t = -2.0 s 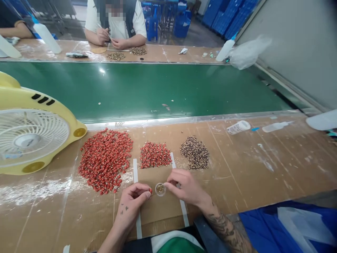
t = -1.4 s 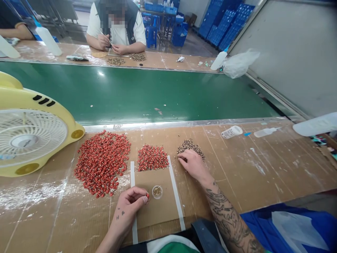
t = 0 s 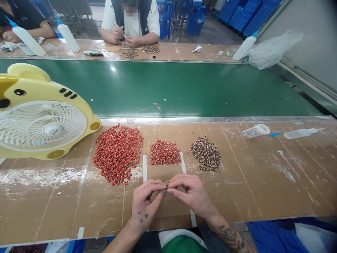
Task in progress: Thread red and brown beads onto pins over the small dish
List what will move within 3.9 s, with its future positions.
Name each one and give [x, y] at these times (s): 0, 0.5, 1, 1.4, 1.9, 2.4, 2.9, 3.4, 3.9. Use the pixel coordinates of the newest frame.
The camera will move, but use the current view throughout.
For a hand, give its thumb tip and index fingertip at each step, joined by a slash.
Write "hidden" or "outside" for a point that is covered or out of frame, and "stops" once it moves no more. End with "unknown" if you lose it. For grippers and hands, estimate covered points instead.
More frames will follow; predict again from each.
small red bead: [166, 188] [167, 188] [166, 188] [162, 158] hidden hidden hidden hidden hidden
small red bead: hidden hidden hidden hidden hidden hidden [151, 178] [153, 185] [155, 183]
left hand: [164, 190]/[169, 190] [165, 190]/[168, 191] [164, 191]/[166, 191] [162, 158]/[165, 156] [136, 166]/[140, 165] [136, 167]/[139, 165] [150, 178]/[152, 177] [153, 182]/[155, 184] [154, 185]/[156, 183]
right hand: [167, 190]/[168, 191] [168, 189]/[166, 190] [167, 188]/[165, 191] [182, 169]/[180, 168] [177, 177]/[175, 175] [173, 181]/[171, 179] [172, 186]/[173, 190] [173, 188]/[175, 193] [174, 185]/[175, 190]

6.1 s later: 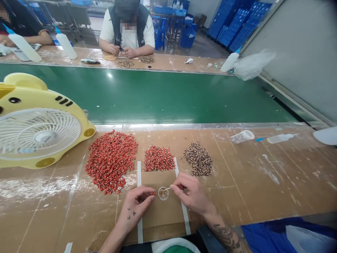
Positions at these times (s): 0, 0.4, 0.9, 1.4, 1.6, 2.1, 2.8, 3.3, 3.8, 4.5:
small red bead: [154, 194] [153, 194] [154, 194] [156, 196] [163, 199] [163, 197] [163, 195] [161, 197] [155, 172] hidden
small brown bead: hidden hidden hidden [176, 181] [168, 191] [164, 196] [164, 194] [162, 196] hidden hidden
left hand: [154, 196]/[156, 195] [152, 196]/[154, 193] [153, 196]/[155, 196] [156, 197]/[159, 196] [164, 200]/[166, 198] [164, 198]/[164, 198] [162, 197]/[164, 197] [160, 199]/[164, 198] [153, 174]/[157, 173] [126, 172]/[129, 169]
right hand: [172, 186]/[176, 193] [185, 161]/[181, 161] [182, 157]/[182, 163] [178, 181]/[175, 183] [171, 192]/[169, 193] [167, 197]/[164, 201] [164, 195]/[164, 195] [162, 197]/[162, 202] [174, 180]/[171, 180] [170, 188]/[168, 184]

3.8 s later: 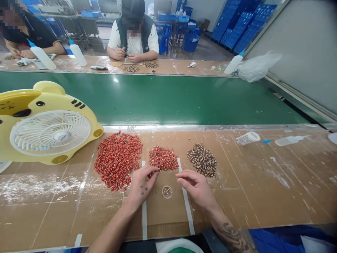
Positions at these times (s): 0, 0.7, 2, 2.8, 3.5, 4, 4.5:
small red bead: hidden hidden [151, 182] [157, 187] [160, 191] [159, 189] [158, 189]
left hand: [157, 172]/[162, 172] [132, 170]/[135, 168] [149, 181]/[149, 178] [157, 187]/[157, 185] [161, 192]/[161, 190] [159, 191]/[160, 190] [157, 190]/[157, 188]
right hand: [178, 179]/[175, 178] [174, 186]/[172, 183] [171, 189]/[170, 192] [172, 191]/[172, 196] [172, 188]/[172, 193] [174, 185]/[178, 193] [192, 160]/[189, 160]

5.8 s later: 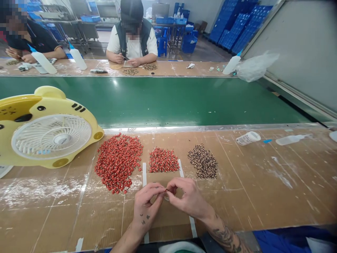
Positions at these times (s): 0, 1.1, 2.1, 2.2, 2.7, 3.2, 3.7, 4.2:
small red bead: [165, 190] [165, 189] [165, 192] [165, 195] [153, 160] hidden hidden hidden
left hand: [163, 193]/[168, 193] [163, 190]/[168, 188] [165, 195]/[168, 197] [164, 196]/[167, 197] [152, 162]/[156, 161] [138, 167]/[141, 165] [144, 169]/[144, 173] [147, 182]/[149, 185]
right hand: [170, 192]/[170, 195] [167, 189]/[166, 193] [167, 194]/[166, 197] [166, 194]/[165, 197] [175, 179]/[172, 177] [175, 194]/[173, 189] [173, 193]/[174, 196] [170, 195]/[173, 199]

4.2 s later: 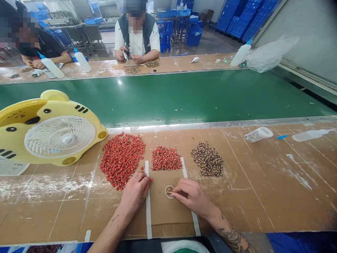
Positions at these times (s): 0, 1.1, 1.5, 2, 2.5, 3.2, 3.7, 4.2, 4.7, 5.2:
small red bead: [151, 180] [154, 185] [158, 191] [160, 191] [163, 191] [164, 192] [161, 193] [161, 193] [163, 193] [175, 187]
small brown bead: hidden hidden hidden hidden hidden hidden hidden hidden [194, 156] [178, 185]
left hand: [149, 180]/[151, 183] [152, 183]/[154, 182] [157, 190]/[158, 188] [159, 191]/[160, 189] [163, 192]/[163, 189] [163, 194]/[164, 192] [162, 193]/[162, 192] [160, 193]/[160, 191] [162, 193]/[163, 192] [174, 189]/[177, 189]
right hand: [172, 193]/[175, 196] [170, 191]/[173, 196] [171, 189]/[175, 194] [171, 188]/[174, 193] [178, 187]/[180, 193] [175, 185]/[181, 193] [185, 171]/[185, 176] [193, 155]/[191, 157] [195, 157]/[193, 158] [181, 187]/[179, 188]

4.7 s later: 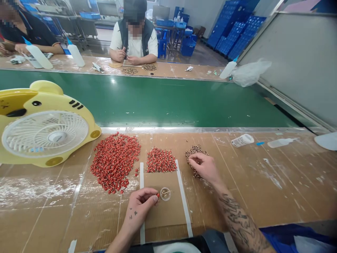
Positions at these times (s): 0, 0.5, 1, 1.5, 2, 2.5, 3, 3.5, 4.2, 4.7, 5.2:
small red bead: [158, 195] [172, 189] [170, 188] [172, 193] [169, 178] hidden hidden hidden hidden hidden hidden
small brown bead: [189, 159] [175, 187] [171, 188] [173, 192] hidden hidden hidden hidden hidden hidden hidden
left hand: [158, 196]/[158, 195] [171, 191]/[174, 191] [169, 190]/[173, 190] [169, 195]/[173, 196] [165, 180]/[168, 181] [143, 162]/[147, 160] [136, 174]/[137, 177] [136, 177]/[138, 182] [151, 194]/[152, 191] [155, 196]/[156, 195] [157, 196]/[157, 194]
right hand: [190, 159]/[187, 161] [178, 189]/[176, 189] [173, 190]/[171, 191] [172, 194]/[170, 196] [172, 183]/[169, 180] [179, 184]/[176, 185] [170, 191]/[168, 191] [169, 191]/[167, 194] [169, 193]/[168, 197] stops

